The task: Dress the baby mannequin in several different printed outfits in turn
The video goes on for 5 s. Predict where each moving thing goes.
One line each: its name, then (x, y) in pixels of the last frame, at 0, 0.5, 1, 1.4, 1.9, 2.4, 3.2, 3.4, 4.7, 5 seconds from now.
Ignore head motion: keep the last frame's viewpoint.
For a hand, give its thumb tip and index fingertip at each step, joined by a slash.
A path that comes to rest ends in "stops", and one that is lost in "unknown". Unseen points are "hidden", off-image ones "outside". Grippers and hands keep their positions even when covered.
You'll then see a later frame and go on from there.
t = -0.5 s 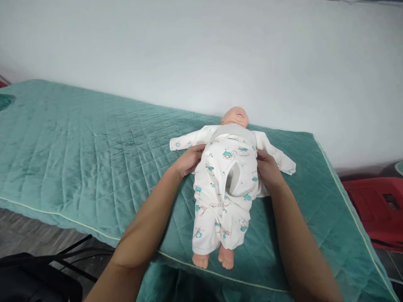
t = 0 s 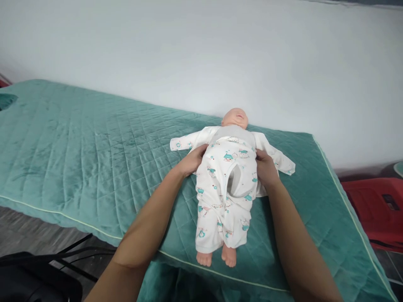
white printed baby pants: (225, 192) (225, 193) (226, 195) (230, 199) (228, 195) (228, 194) (227, 196) (226, 196) (227, 185) (226, 183)
left hand: (213, 163)/(218, 151) (219, 160)/(222, 154) (221, 157)/(224, 151) (219, 157)/(222, 152) (220, 154)/(222, 150) unknown
right hand: (248, 160)/(244, 155) (245, 159)/(244, 156) (246, 160)/(244, 154) (248, 156)/(246, 155) (250, 155)/(246, 153) (251, 155)/(248, 154) (250, 149)/(250, 146) (245, 151)/(246, 148) (244, 134)/(241, 133) (248, 144)/(243, 137)

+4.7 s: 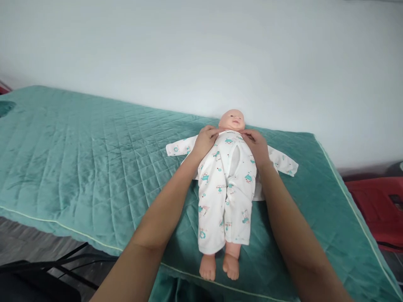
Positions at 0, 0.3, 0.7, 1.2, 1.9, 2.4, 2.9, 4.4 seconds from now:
white printed baby pants: (226, 189) (226, 187) (227, 194) (224, 204) (229, 209) (229, 216) (229, 199) (229, 199)
left hand: (217, 135)/(224, 132) (209, 141)/(217, 135) (196, 185)/(201, 175) (213, 258)/(213, 239) (207, 262)/(209, 262) (206, 283)/(215, 272) (239, 250)/(239, 244) (194, 203)/(200, 190)
right hand: (243, 136)/(240, 135) (248, 146)/(242, 139) (238, 202)/(236, 191) (221, 246)/(218, 237) (224, 255)/(220, 251) (241, 270)/(234, 264) (251, 252)/(243, 246) (266, 243)/(255, 235)

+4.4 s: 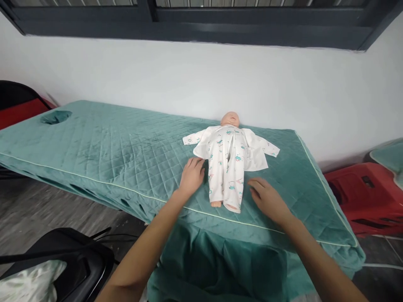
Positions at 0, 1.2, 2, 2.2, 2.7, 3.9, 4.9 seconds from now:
white printed baby pants: (227, 167) (228, 164) (227, 165) (227, 165) (227, 163) (224, 155) (226, 163)
left hand: (204, 169)/(207, 162) (220, 166)/(224, 160) (203, 163)/(211, 161) (204, 143)/(208, 141) (218, 130)/(217, 132) (216, 129)/(223, 126) (200, 145)/(196, 145)
right hand: (251, 190)/(244, 186) (234, 172)/(231, 170) (251, 178)/(242, 177) (252, 158)/(245, 155) (236, 128)/(238, 131) (237, 127)/(234, 128) (259, 154)/(264, 153)

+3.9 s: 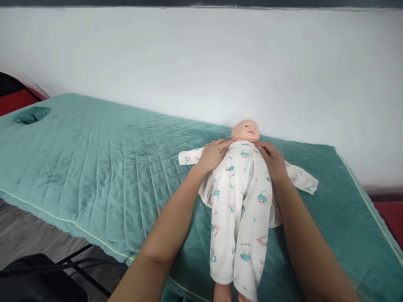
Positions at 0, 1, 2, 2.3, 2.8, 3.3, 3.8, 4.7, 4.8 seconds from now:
white printed baby pants: (241, 208) (243, 230) stops
white printed baby shirt: (243, 175) (245, 178) (249, 186) (247, 181) (246, 180) (249, 177) stops
left hand: (228, 147)/(236, 142) (203, 169)/(197, 165) (248, 200)/(247, 186) (241, 201)/(248, 188) (246, 209)/(253, 203) (244, 157)/(244, 164) (247, 146)/(247, 146) stops
right hand: (259, 147)/(253, 147) (289, 190)/(295, 187) (265, 172)/(265, 172) (228, 151)/(232, 144) (254, 144)/(254, 149) (253, 143)/(259, 148) (254, 142)/(254, 147) (252, 146)/(250, 143) (252, 146)/(250, 143)

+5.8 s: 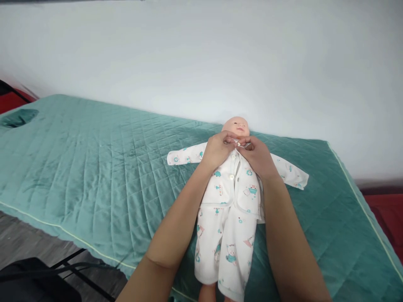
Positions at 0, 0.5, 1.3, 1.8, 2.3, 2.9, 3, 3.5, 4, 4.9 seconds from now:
left hand: (235, 144)/(238, 138) (231, 146)/(239, 142) (231, 146)/(239, 144) (234, 142)/(236, 144) (229, 142)/(239, 140) (232, 158)/(236, 153) (233, 159)/(237, 157) (237, 160)/(238, 161) (234, 161)/(237, 159) (235, 164)/(238, 157)
right hand: (237, 147)/(238, 144) (237, 148)/(238, 146) (241, 142)/(245, 152) (238, 144)/(241, 152) (241, 145)/(237, 147) (244, 168)/(246, 164) (237, 167)/(243, 163) (241, 164)/(242, 164) (237, 166)/(238, 161) (230, 171)/(233, 160)

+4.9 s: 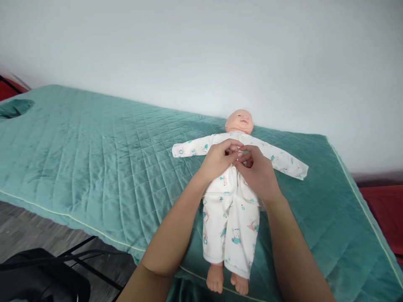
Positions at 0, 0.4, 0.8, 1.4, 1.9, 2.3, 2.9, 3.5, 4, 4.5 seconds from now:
left hand: (242, 154)/(244, 148) (239, 153)/(241, 148) (236, 151)/(238, 149) (236, 173)/(235, 171) (242, 171)/(238, 170) (240, 171)/(240, 170) (240, 172)/(239, 171) (233, 174)/(237, 172) (231, 175)/(239, 170) (229, 175)/(237, 171)
right hand: (237, 162)/(239, 151) (236, 162)/(238, 150) (236, 162)/(239, 150) (242, 175)/(253, 180) (244, 166)/(252, 181) (242, 165)/(245, 182) (243, 166)/(241, 179) (241, 167)/(241, 179) (238, 169)/(242, 183) (235, 176)/(241, 183)

